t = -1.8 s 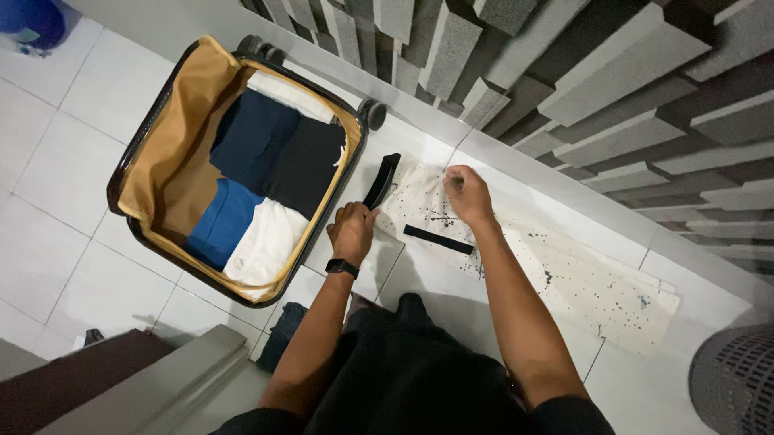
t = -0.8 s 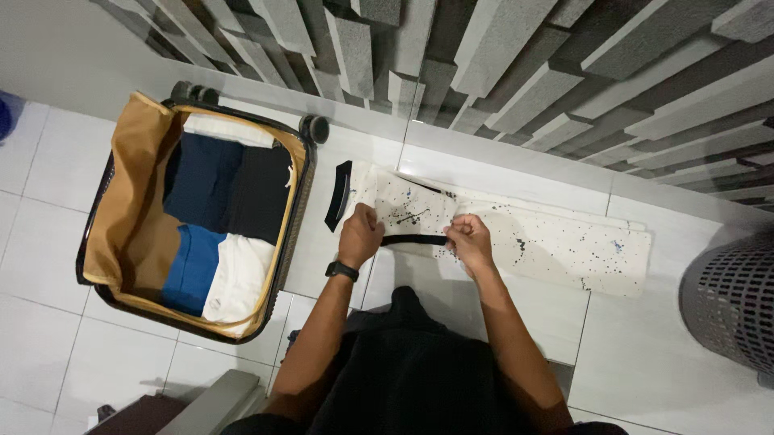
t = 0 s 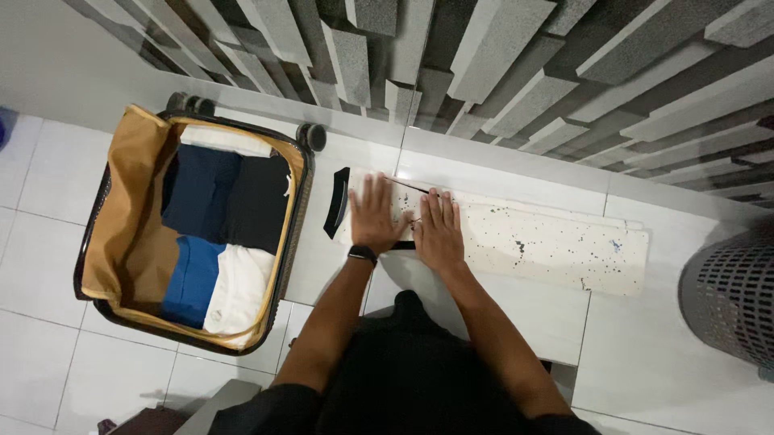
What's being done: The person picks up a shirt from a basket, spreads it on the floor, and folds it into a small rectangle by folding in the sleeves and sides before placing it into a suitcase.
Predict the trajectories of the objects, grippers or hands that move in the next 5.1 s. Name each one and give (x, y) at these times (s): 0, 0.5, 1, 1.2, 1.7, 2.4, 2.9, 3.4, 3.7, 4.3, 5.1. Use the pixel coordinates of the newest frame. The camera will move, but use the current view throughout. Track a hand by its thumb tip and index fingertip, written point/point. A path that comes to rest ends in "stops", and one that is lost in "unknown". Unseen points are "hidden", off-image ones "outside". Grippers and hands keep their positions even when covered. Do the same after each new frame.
white speckled shirt with black collar: (490, 236) (491, 231) (504, 224) (503, 220) (508, 221) (510, 223) (513, 221) (505, 214) (504, 207) (516, 214) (514, 219)
left hand: (407, 212)/(386, 180) (394, 208)/(367, 173) (431, 203)/(420, 177) (466, 204)/(458, 188) (457, 190)/(455, 185) (461, 198)/(466, 189) (473, 205)/(465, 182) (476, 205)/(461, 177) (476, 197)/(466, 174) (577, 240)/(565, 207) (488, 219)/(468, 193)
right hand: (417, 224)/(426, 197) (432, 226)/(447, 202) (463, 226)/(476, 198) (464, 232)/(474, 205) (467, 236)/(474, 207) (468, 238)/(469, 204) (475, 234)/(485, 198) (559, 225)/(575, 196) (609, 215)/(630, 188) (620, 219)/(633, 189) (626, 227)/(635, 206)

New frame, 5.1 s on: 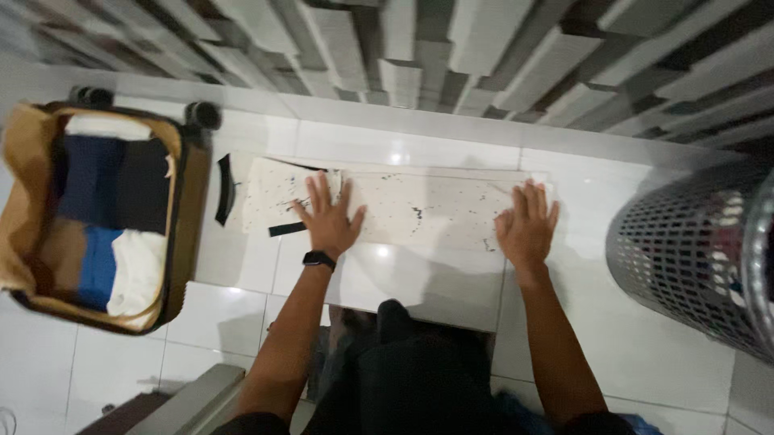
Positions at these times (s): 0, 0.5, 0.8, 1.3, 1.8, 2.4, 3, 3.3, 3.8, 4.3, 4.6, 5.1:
white speckled shirt with black collar: (389, 208) (358, 228) (355, 227) (334, 227) (348, 225) (365, 224) (377, 213) (382, 212) (366, 215) (340, 210) (341, 214) (329, 213)
left hand: (362, 209)/(342, 182) (272, 213)/(249, 191) (270, 217)/(240, 192) (227, 234)/(204, 212) (269, 211)/(250, 183) (288, 203)/(272, 179) (446, 234)/(440, 198) (467, 230)/(451, 192) (448, 205)/(449, 180) (331, 192)/(370, 179) (356, 202)/(377, 195) (350, 244)/(340, 236)
right hand: (505, 213)/(515, 190) (321, 205)/(311, 194) (312, 198)/(305, 197) (272, 227)/(284, 192) (301, 223)/(312, 193) (485, 229)/(503, 208) (523, 229)/(535, 229) (532, 229)/(537, 224) (481, 223)/(495, 201) (409, 227)/(426, 200) (406, 236)/(422, 208) (357, 234)/(355, 211)

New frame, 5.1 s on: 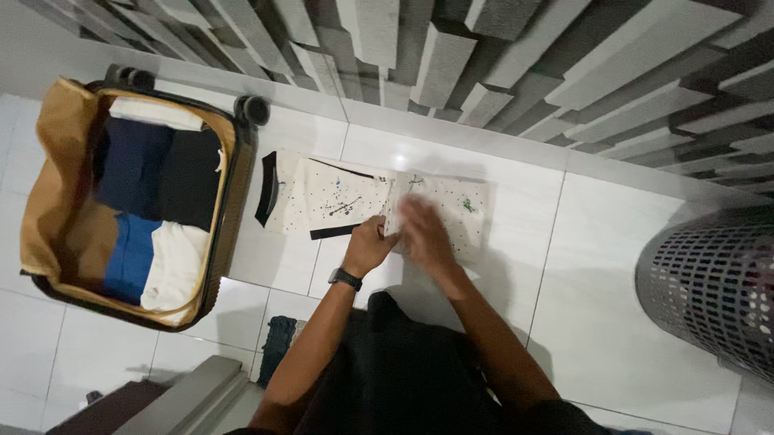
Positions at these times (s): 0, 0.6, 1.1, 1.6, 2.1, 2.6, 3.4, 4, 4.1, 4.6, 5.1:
white speckled shirt with black collar: (377, 203) (374, 207) (377, 210) (376, 210) (401, 213) (404, 213) (406, 211) (397, 199) stops
left hand: (397, 236)/(386, 227) (396, 234)/(382, 218) (420, 223)/(418, 190) (422, 225)/(413, 188) (443, 238)/(439, 202) (448, 226)/(438, 192) (445, 214)/(430, 179) (445, 206)/(432, 175) (451, 210)/(439, 177) (478, 226)/(472, 194) (461, 230)/(462, 199)
right hand: (404, 227)/(404, 203) (420, 219)/(426, 194) (441, 223)/(458, 197) (478, 197)/(480, 210) (517, 190)/(514, 205) (499, 196)/(514, 184) (495, 211)/(516, 188) (525, 231)/(535, 208) (524, 236)/(534, 214) (494, 251)/(496, 240) (496, 248)/(491, 239)

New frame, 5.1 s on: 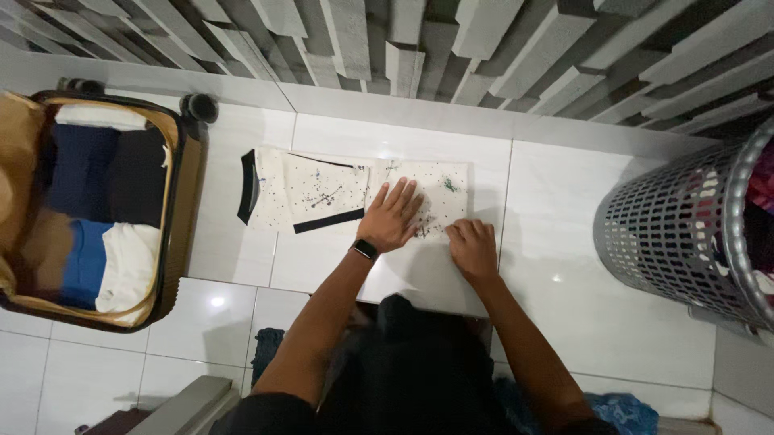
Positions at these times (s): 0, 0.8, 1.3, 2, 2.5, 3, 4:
white speckled shirt with black collar: (357, 196) (344, 195) (314, 188) (314, 186) (306, 188) (314, 190) (281, 182)
left hand: (420, 223)/(418, 192) (408, 218)/(400, 186) (347, 173)/(360, 157) (266, 164)/(298, 157) (269, 180)/(272, 156) (293, 202)/(282, 158) (270, 242)/(264, 240)
right hand: (455, 239)/(449, 230) (447, 190)/(452, 202) (336, 169)/(351, 176) (326, 198)/(347, 171) (310, 193)/(327, 169) (342, 181)/(363, 153) (329, 208)/(338, 209)

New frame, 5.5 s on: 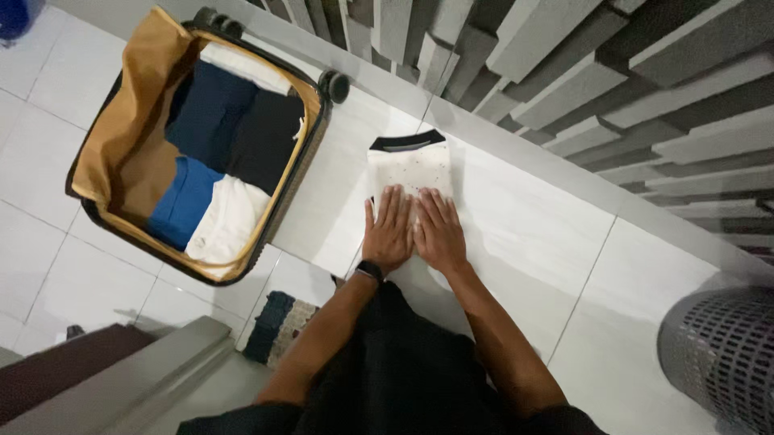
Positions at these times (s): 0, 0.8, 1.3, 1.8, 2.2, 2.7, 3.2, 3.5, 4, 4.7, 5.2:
white speckled shirt with black collar: (411, 188) (413, 203) (415, 206) (419, 192) (420, 194) (423, 191) (422, 196) (425, 206) (431, 202) (435, 206) (446, 207)
left hand: (415, 228)/(408, 197) (405, 204)/(398, 175) (411, 211)/(397, 180) (423, 234)/(416, 198) (399, 250)/(418, 223) (387, 239)/(416, 220) (392, 256)/(412, 218) (380, 244)/(402, 224) (396, 222)/(379, 222) (400, 198)/(396, 166) (428, 226)/(448, 197)
right hand: (418, 225)/(419, 200) (410, 207)/(419, 180) (424, 192)/(443, 167) (430, 223)/(436, 197) (425, 257)/(430, 224) (436, 244)/(429, 219) (441, 259)/(435, 231) (450, 261)/(438, 235) (448, 231)/(452, 219) (466, 209)/(462, 225) (470, 210)/(483, 205)

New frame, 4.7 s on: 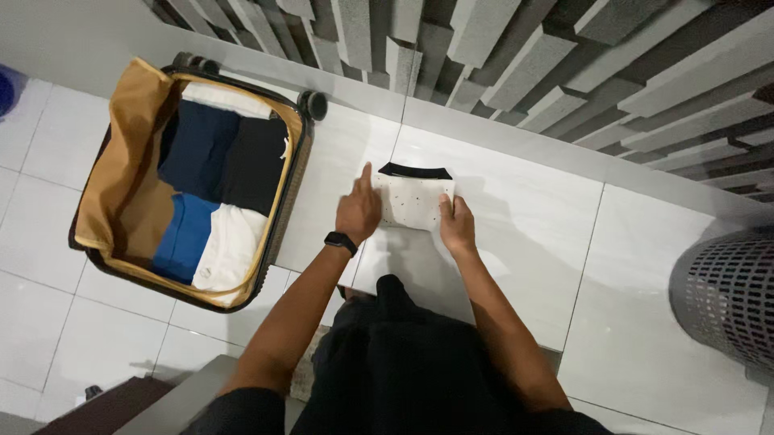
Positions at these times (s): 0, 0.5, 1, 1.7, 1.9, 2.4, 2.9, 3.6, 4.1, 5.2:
white speckled shirt with black collar: (412, 198) (423, 197) (427, 196) (421, 199) (420, 196) (418, 190) (414, 195) (413, 195) (398, 221) (187, 303)
left hand: (376, 196)/(367, 166) (408, 218)/(422, 187) (418, 221)/(427, 191) (417, 206)/(418, 179) (412, 202)/(410, 173) (412, 189)/(404, 160) (400, 190)/(370, 171) (399, 183)/(397, 190) (375, 215)/(377, 199) (126, 326)/(147, 300)
right hand: (443, 195)/(442, 212) (446, 196)/(459, 189) (421, 194)/(431, 173) (427, 194)/(433, 176) (428, 192)/(438, 171) (418, 188)/(426, 169) (437, 187)/(458, 172) (438, 186)/(455, 174) (424, 206)/(445, 198) (184, 257)/(195, 241)

